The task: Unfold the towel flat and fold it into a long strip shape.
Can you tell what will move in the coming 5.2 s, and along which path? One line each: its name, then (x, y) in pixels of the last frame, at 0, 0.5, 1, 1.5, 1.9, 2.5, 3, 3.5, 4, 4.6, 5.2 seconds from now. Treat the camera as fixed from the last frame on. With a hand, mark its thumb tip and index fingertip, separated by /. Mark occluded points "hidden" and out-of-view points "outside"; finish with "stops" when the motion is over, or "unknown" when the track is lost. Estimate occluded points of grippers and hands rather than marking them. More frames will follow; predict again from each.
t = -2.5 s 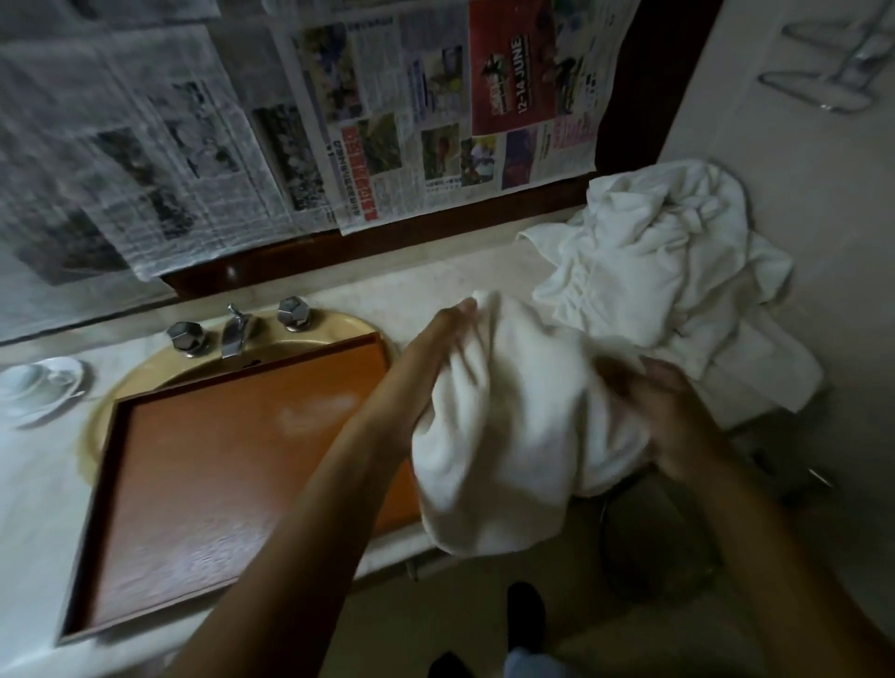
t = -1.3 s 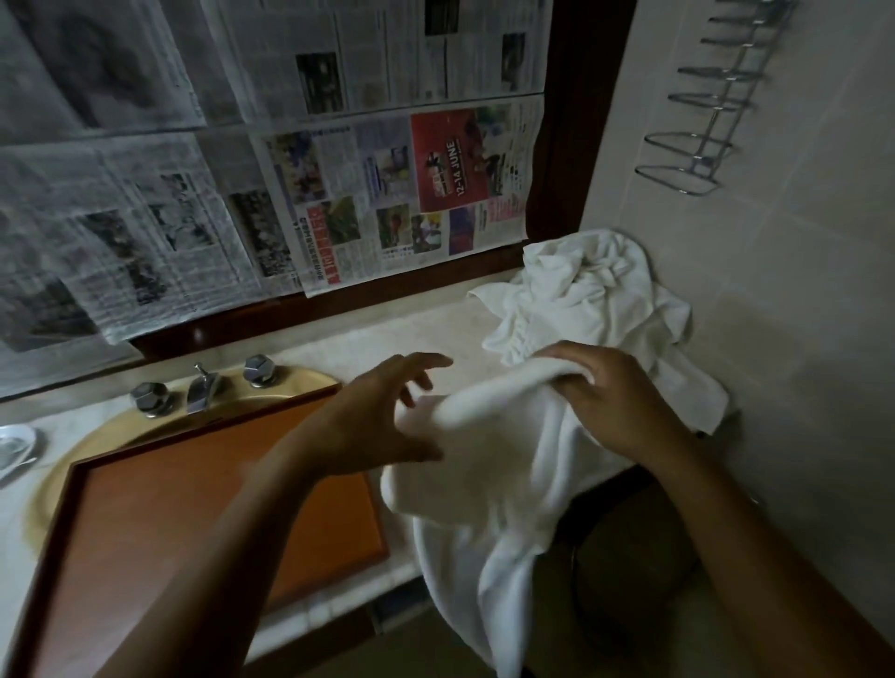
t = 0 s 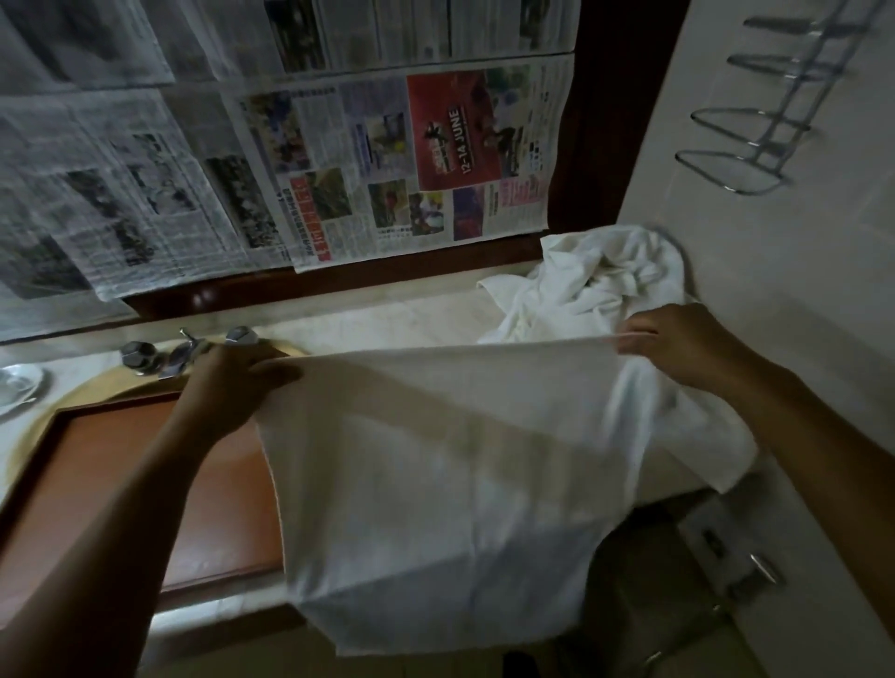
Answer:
white towel: (454, 489) (514, 479) (440, 460) (389, 517) (448, 516) (482, 454) (462, 417) (472, 424) (465, 448) (467, 436) (463, 415)
brown wooden tray: (161, 503) (161, 503) (161, 503) (161, 503) (161, 503) (161, 503) (161, 503) (161, 503) (161, 503) (161, 503) (150, 481)
left hand: (289, 368)/(290, 372) (503, 374)/(490, 355) (421, 318)/(425, 338) (272, 413)/(292, 422) (268, 455)/(283, 453) (292, 390)/(300, 395) (291, 252)/(283, 254) (355, 325)/(349, 315) (386, 371)/(372, 352) (401, 456)/(385, 425) (299, 453)/(283, 449)
right hand: (612, 346)/(621, 355) (480, 335)/(459, 331) (461, 399)/(466, 410) (511, 541)/(523, 521) (536, 435)/(541, 434) (580, 341)/(600, 343) (526, 219)/(536, 213) (507, 267)/(520, 248) (461, 361)/(462, 343) (511, 438)/(512, 406) (500, 456)/(506, 422)

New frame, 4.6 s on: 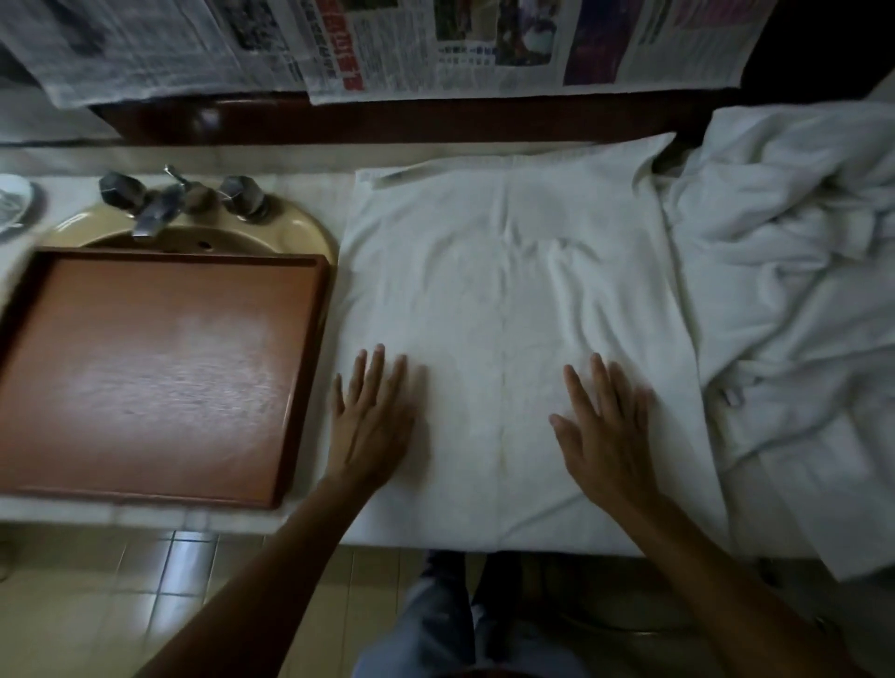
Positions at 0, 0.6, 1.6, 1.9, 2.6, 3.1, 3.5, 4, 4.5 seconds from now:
white towel: (503, 384) (505, 357) (505, 357) (505, 357) (487, 368) (482, 347) (440, 370) (441, 365) (455, 368)
brown wooden tray: (154, 372) (132, 353) stops
left hand: (409, 405)/(397, 359) (284, 372)/(274, 355) (402, 423)/(394, 387) (548, 353)/(546, 336) (698, 336)/(681, 338) (565, 290)/(573, 303) (342, 315)/(358, 330) (319, 328)/(329, 335) (326, 338)/(329, 341)
right hand: (557, 420)/(573, 373) (536, 439)/(558, 391) (581, 374)/(587, 362) (634, 195)/(640, 176) (642, 137)/(648, 140) (535, 76)/(530, 73) (374, 116)/(384, 124) (359, 149)/(368, 152) (372, 172)/(379, 152)

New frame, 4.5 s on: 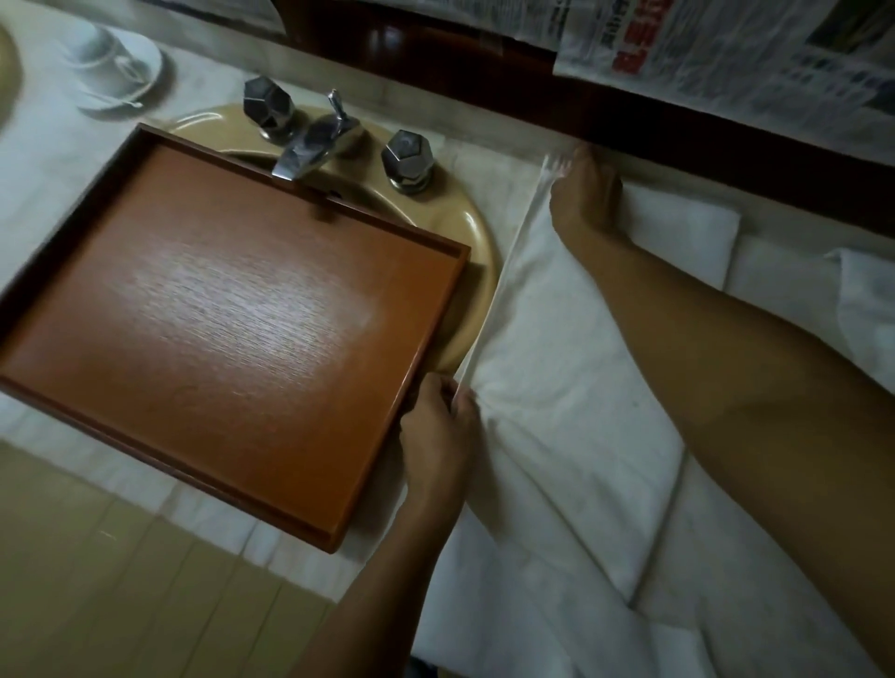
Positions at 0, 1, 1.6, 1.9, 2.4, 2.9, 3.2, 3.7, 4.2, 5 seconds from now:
white towel: (573, 440) (546, 451) (530, 450) (529, 461) (559, 466) (557, 473) (555, 464) (553, 459) (561, 481) (552, 489)
left hand: (465, 386)/(466, 390) (559, 590)/(535, 611) (377, 604)/(382, 578) (403, 572)/(389, 584) (434, 595)/(427, 579) (457, 528)/(452, 515) (479, 465)/(473, 482) (486, 427)/(479, 452) (518, 401)/(507, 419) (557, 283)/(545, 277)
right hand: (569, 176)/(585, 151) outside outside/(618, 665) (589, 630)/(608, 671) outside (652, 628)/(684, 632) (706, 565)/(700, 570) (682, 521)/(702, 551) (706, 490)/(727, 492) (745, 331)/(754, 326)

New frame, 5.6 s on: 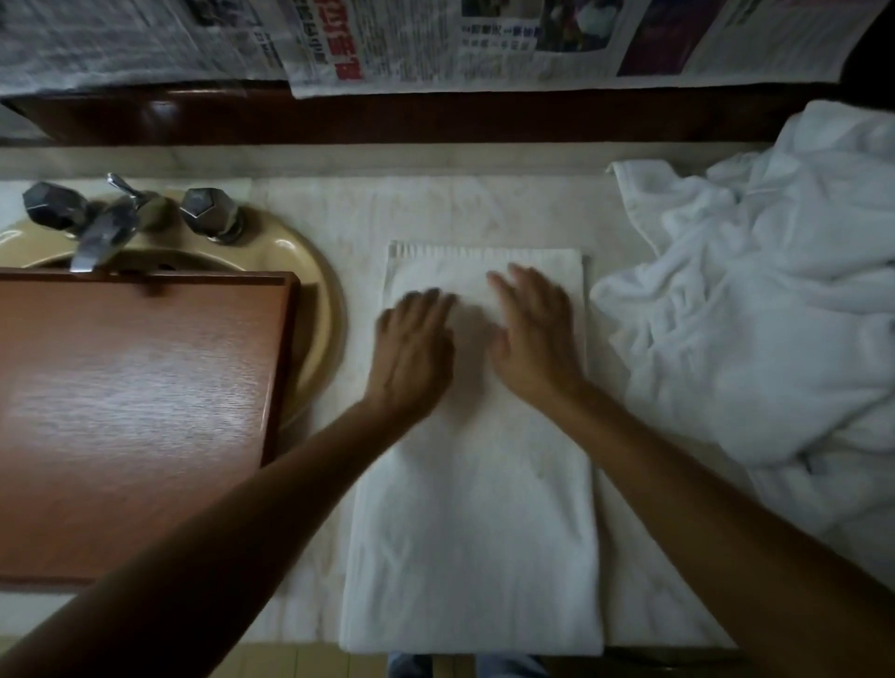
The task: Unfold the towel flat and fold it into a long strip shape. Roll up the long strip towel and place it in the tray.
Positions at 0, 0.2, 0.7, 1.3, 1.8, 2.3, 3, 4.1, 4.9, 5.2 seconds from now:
white towel: (478, 454) (476, 450) (478, 449) (474, 411) (478, 414) (472, 419) (468, 365) (463, 395) (461, 411) (465, 419)
left hand: (444, 334)/(444, 300) (426, 333)/(425, 290) (402, 380)/(394, 335) (430, 314)/(421, 269) (406, 382)/(405, 336) (377, 492)/(367, 437) (440, 331)/(436, 289) (433, 554)/(423, 517) (356, 561)/(341, 573) (357, 577)/(340, 578)
right hand: (498, 331)/(499, 283) (527, 312)/(535, 277) (565, 385)/(583, 345) (488, 318)/(493, 279) (534, 369)/(542, 328) (568, 498)/(588, 445) (479, 318)/(492, 278) (571, 565)/(582, 571) (553, 582)/(582, 561) (563, 594)/(589, 570)

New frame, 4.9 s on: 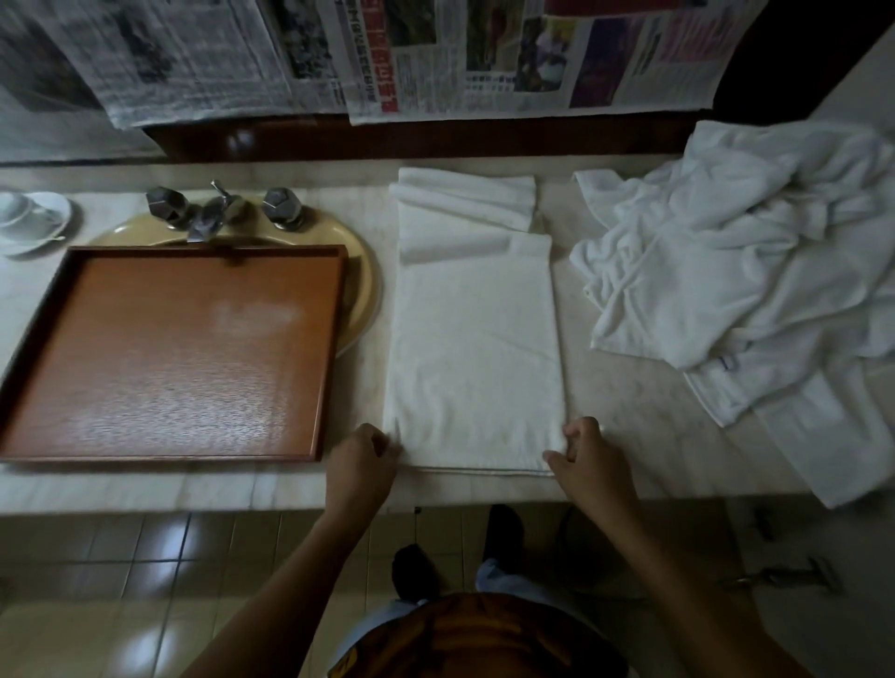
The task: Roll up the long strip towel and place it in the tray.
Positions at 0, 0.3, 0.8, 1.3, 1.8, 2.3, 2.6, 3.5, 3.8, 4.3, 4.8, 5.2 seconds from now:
white towel: (473, 328) (476, 334) (476, 334) (476, 333) (477, 341) (475, 338) (476, 339) (476, 347) (475, 341) stops
left hand: (398, 441)/(387, 448) (399, 452)/(386, 453) (426, 459)/(426, 416) (459, 496)/(467, 470) (408, 494)/(427, 491) (420, 469)/(420, 463) (415, 477)/(430, 477) (415, 492)/(423, 480) (409, 468)/(406, 457) (422, 498)/(429, 474) (412, 470)/(428, 461) (421, 448)/(417, 448)
right hand: (545, 454)/(566, 438) (553, 463)/(571, 444) (518, 477)/(527, 425) (512, 486)/(495, 466) (541, 496)/(517, 489) (529, 480)/(519, 466) (528, 492)/(499, 483) (533, 486)/(508, 472) (528, 467)/(525, 446) (529, 488)/(503, 465) (534, 487)/(503, 460) (513, 493)/(493, 462)

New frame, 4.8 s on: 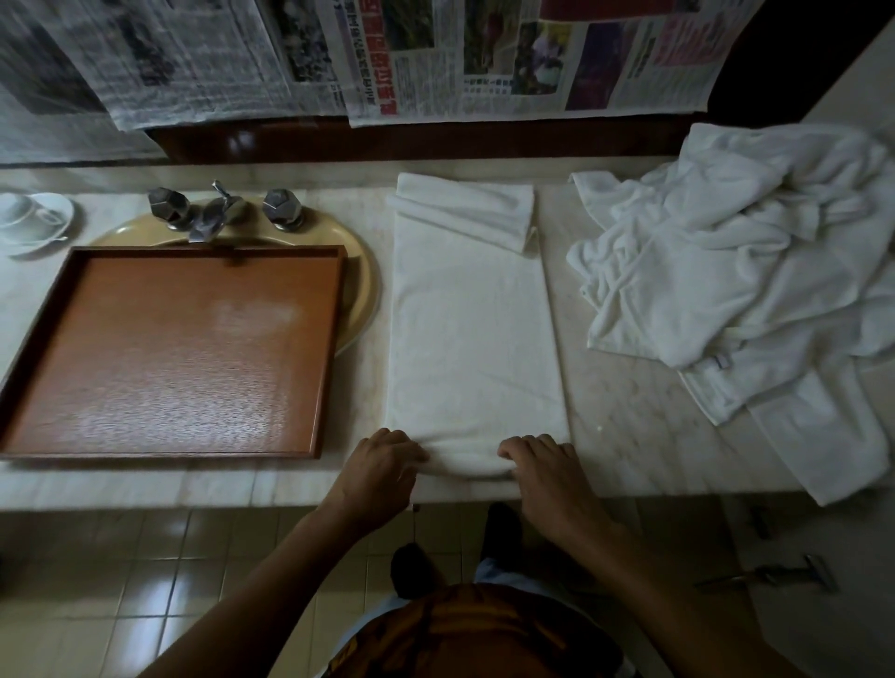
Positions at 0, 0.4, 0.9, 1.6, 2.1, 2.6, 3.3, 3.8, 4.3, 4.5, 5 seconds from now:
white towel: (473, 340) (473, 337) (473, 334) (475, 349) (475, 343) (475, 337) (468, 352) (467, 344) (467, 338) (467, 335) (470, 359)
left hand: (409, 467)/(425, 459) (418, 446)/(415, 445) (441, 475)/(455, 422) (409, 475)/(417, 453) (410, 435)/(408, 440) (461, 474)/(465, 422) (418, 479)/(420, 451) (414, 427)/(413, 417) (435, 466)/(450, 406) (431, 435)/(442, 388) (430, 479)/(426, 452)
right hand: (530, 484)/(500, 457) (510, 490)/(490, 459) (495, 477)/(484, 434) (515, 475)/(498, 450) (522, 467)/(498, 443) (507, 482)/(500, 424) (509, 474)/(493, 446) (515, 450)/(489, 421) (492, 467)/(484, 412) (494, 443)/(484, 393) (498, 469)/(492, 440)

